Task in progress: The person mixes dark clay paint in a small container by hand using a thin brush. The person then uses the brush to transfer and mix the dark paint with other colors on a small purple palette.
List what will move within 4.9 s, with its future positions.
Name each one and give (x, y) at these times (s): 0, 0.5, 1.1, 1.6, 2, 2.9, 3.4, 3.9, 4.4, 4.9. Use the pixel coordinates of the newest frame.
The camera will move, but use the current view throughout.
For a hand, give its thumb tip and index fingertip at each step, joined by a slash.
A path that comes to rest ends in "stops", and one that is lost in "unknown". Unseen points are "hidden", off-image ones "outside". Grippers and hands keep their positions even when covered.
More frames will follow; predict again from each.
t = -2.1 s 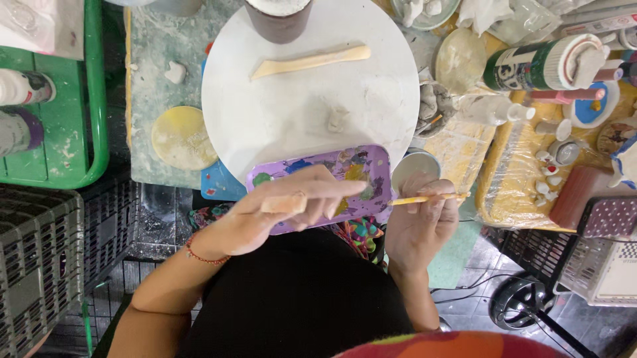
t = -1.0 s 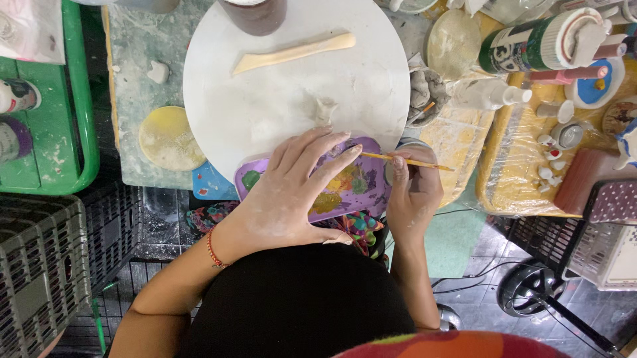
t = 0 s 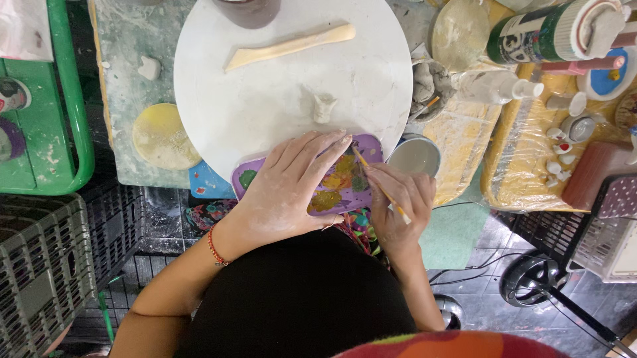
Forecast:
thin yellow paintbrush: (381, 185) (384, 179) (384, 179) (384, 179) (383, 182) (383, 180) (394, 168) (403, 166) (442, 155) (446, 165)
left hand: (338, 223)/(345, 136) (338, 222)/(345, 137) (338, 223)/(345, 138) (337, 223)/(343, 137) (338, 224)/(340, 136) (338, 226)/(338, 137) (337, 228)/(338, 136) (328, 226)/(352, 150) (332, 221)/(386, 144) (336, 225)/(393, 139)
right hand: (372, 173)/(374, 171) (374, 170)/(376, 166) (373, 167)/(377, 165) (373, 168)/(376, 164) (372, 169)/(376, 166) (373, 167)/(377, 166) (383, 166)/(385, 158) (399, 161)/(400, 157) (440, 147)/(437, 141) (435, 158)/(434, 149)

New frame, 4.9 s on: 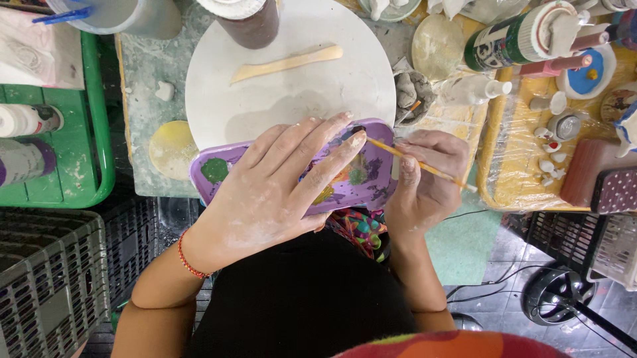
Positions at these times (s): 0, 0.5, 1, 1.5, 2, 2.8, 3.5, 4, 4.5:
thin yellow paintbrush: (416, 162) (404, 184) (396, 184) (395, 182) (385, 184) (415, 184) (416, 179) (421, 166) (419, 153)
purple paint palette tray: (294, 172) (295, 170) (294, 171) (292, 171) (292, 169) (301, 174) (298, 175) (304, 181) (303, 183)
left hand: (323, 222)/(358, 137) (325, 221)/(359, 136) (325, 225)/(354, 135) (325, 223)/(351, 135) (321, 223)/(348, 131) (320, 219)/(339, 126) (325, 217)/(340, 132) (325, 223)/(348, 143) (327, 230)/(356, 158)
right hand: (405, 156)/(405, 150) (378, 169)/(385, 166) (375, 170)/(384, 167) (380, 169)/(384, 167) (373, 171)/(371, 168) (401, 185)/(393, 180) (421, 180)/(417, 170) (418, 165)/(422, 162) (413, 151)/(425, 152)

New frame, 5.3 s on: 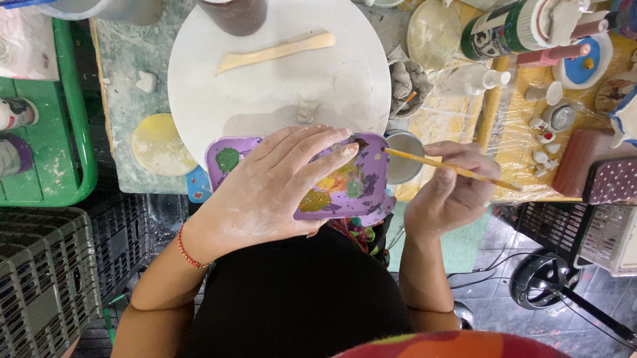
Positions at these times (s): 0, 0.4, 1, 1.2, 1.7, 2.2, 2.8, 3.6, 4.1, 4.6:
thin yellow paintbrush: (448, 168) (423, 146) (392, 139) (377, 137) (372, 143) (372, 141) (372, 141) (378, 141) (384, 139) (390, 136)
left hand: (326, 224)/(353, 146) (324, 215)/(344, 136) (347, 239)/(372, 199) (349, 237)/(397, 220) (344, 233)/(400, 219) (340, 229)/(400, 216) (341, 226)/(397, 217) (340, 226)/(400, 220) (346, 223)/(401, 218) (353, 220)/(405, 212)
right hand: (446, 163)/(453, 157) (419, 154)/(446, 150) (380, 146)/(393, 144) (368, 156)/(377, 148) (363, 160)/(372, 147) (360, 160)/(369, 146) (360, 166)/(371, 147) (365, 161)/(376, 144) (371, 160)/(380, 143) (376, 153)/(384, 138)

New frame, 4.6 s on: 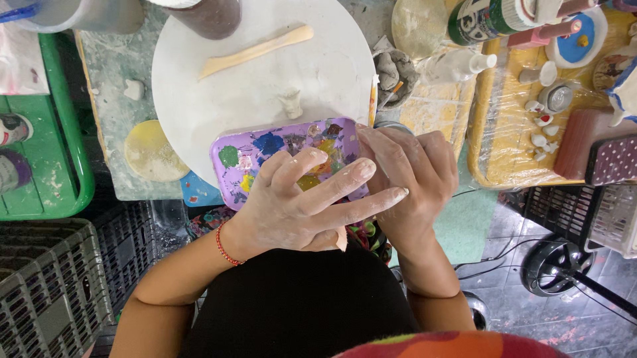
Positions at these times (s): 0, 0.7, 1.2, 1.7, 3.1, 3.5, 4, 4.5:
thin yellow paintbrush: (371, 125) (378, 119) (374, 157) (386, 163) (372, 154) (372, 156) (359, 162) (343, 157)
left hand: (341, 210)/(391, 199) (339, 198)/(396, 191) (299, 187)/(343, 176) (283, 186)/(294, 148) (295, 160)/(296, 128) (290, 159)/(294, 129) (284, 178)/(296, 145) (287, 183)/(290, 147)
right hand: (360, 143)/(365, 126) (362, 139)/(369, 122) (371, 162)/(377, 157) (392, 163)/(394, 155) (369, 155)/(378, 149) (372, 159)/(380, 152) (356, 160)/(365, 158) (339, 157)/(347, 155)

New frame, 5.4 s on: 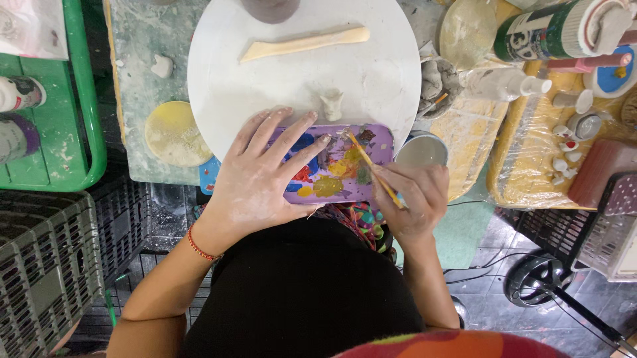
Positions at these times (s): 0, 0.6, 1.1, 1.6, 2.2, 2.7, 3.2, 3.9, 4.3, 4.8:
thin yellow paintbrush: (376, 169) (384, 152) (383, 149) (383, 150) stops
right hand: (376, 172)/(382, 169) (388, 162)/(392, 156) (390, 160)/(393, 151) (392, 160)/(395, 151) (392, 159)/(395, 149) (394, 159)/(395, 148) (397, 158)/(399, 147) (397, 157)/(397, 146) stops

